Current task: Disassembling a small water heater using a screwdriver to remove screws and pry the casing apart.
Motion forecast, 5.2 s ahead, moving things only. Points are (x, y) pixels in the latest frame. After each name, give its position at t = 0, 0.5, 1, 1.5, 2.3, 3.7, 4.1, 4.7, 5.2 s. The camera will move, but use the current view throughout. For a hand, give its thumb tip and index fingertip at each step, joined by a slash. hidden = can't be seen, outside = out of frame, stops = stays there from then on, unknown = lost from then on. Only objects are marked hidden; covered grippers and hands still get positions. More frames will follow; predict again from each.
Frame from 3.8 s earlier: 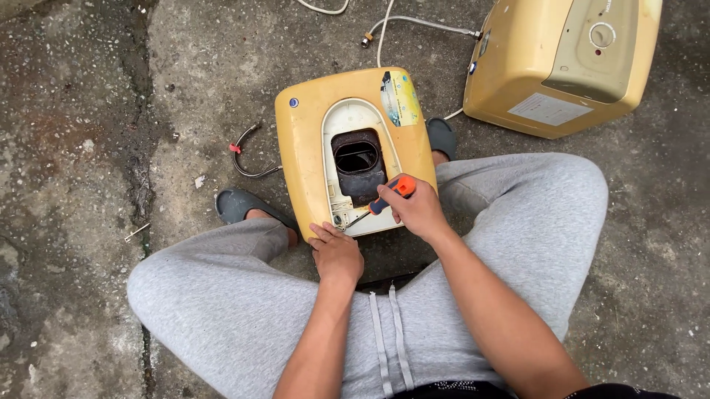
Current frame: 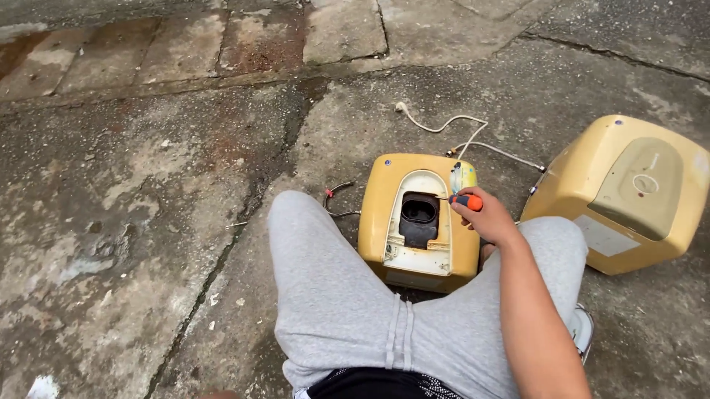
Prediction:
orange and dark blue screwdriver: (461, 201) (415, 200) (442, 201) (444, 203) (468, 188) (454, 213) stops
left hand: outside (59, 163)/(90, 139) (36, 282)/(116, 229) (324, 203)/(339, 200) (389, 268)/(388, 261) (390, 265)/(388, 259) (391, 265)/(388, 257) stops
right hand: (456, 205)/(460, 195) (416, 206)/(419, 195) (438, 207)/(440, 197) (442, 213)/(442, 201) (460, 197)/(464, 188) (450, 224)/(454, 214) (449, 231)/(455, 215) stops

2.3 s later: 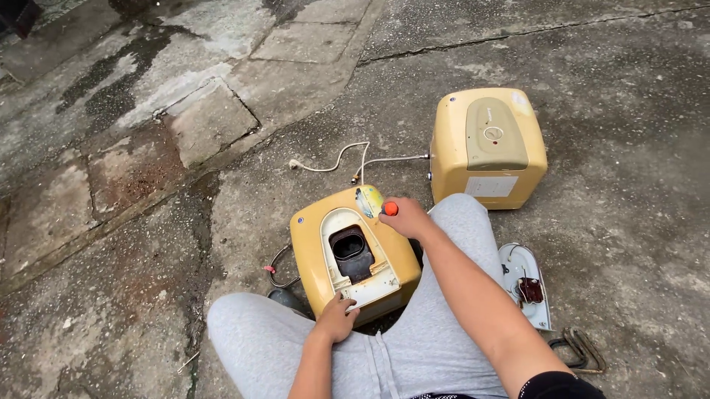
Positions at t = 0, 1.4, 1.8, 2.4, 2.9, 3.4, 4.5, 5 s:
orange and dark blue screwdriver: (386, 208) (385, 235) (386, 240) (387, 239) (386, 240) (385, 244) (384, 235) (383, 236)
right hand: (383, 220)/(384, 210) (386, 247)/(386, 236) (387, 253)/(388, 236) (388, 253)/(389, 236) (387, 254)/(390, 236) (390, 261)/(387, 239) (387, 251)/(389, 234) (387, 252)/(389, 234)

